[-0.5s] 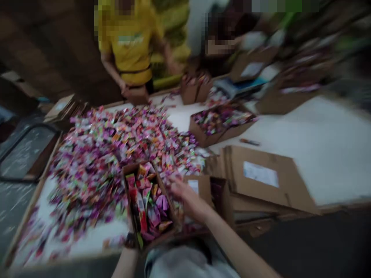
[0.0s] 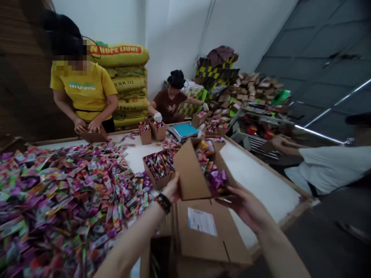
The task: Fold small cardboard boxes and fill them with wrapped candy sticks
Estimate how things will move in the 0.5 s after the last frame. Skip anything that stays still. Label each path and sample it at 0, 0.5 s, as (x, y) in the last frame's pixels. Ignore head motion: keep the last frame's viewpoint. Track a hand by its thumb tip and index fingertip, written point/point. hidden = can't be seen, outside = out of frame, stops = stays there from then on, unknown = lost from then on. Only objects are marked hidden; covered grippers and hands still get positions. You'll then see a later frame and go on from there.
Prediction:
small open cardboard box filled with candy sticks: (203, 168) (205, 155)
right hand: (227, 187)/(223, 182) (216, 159)/(213, 155)

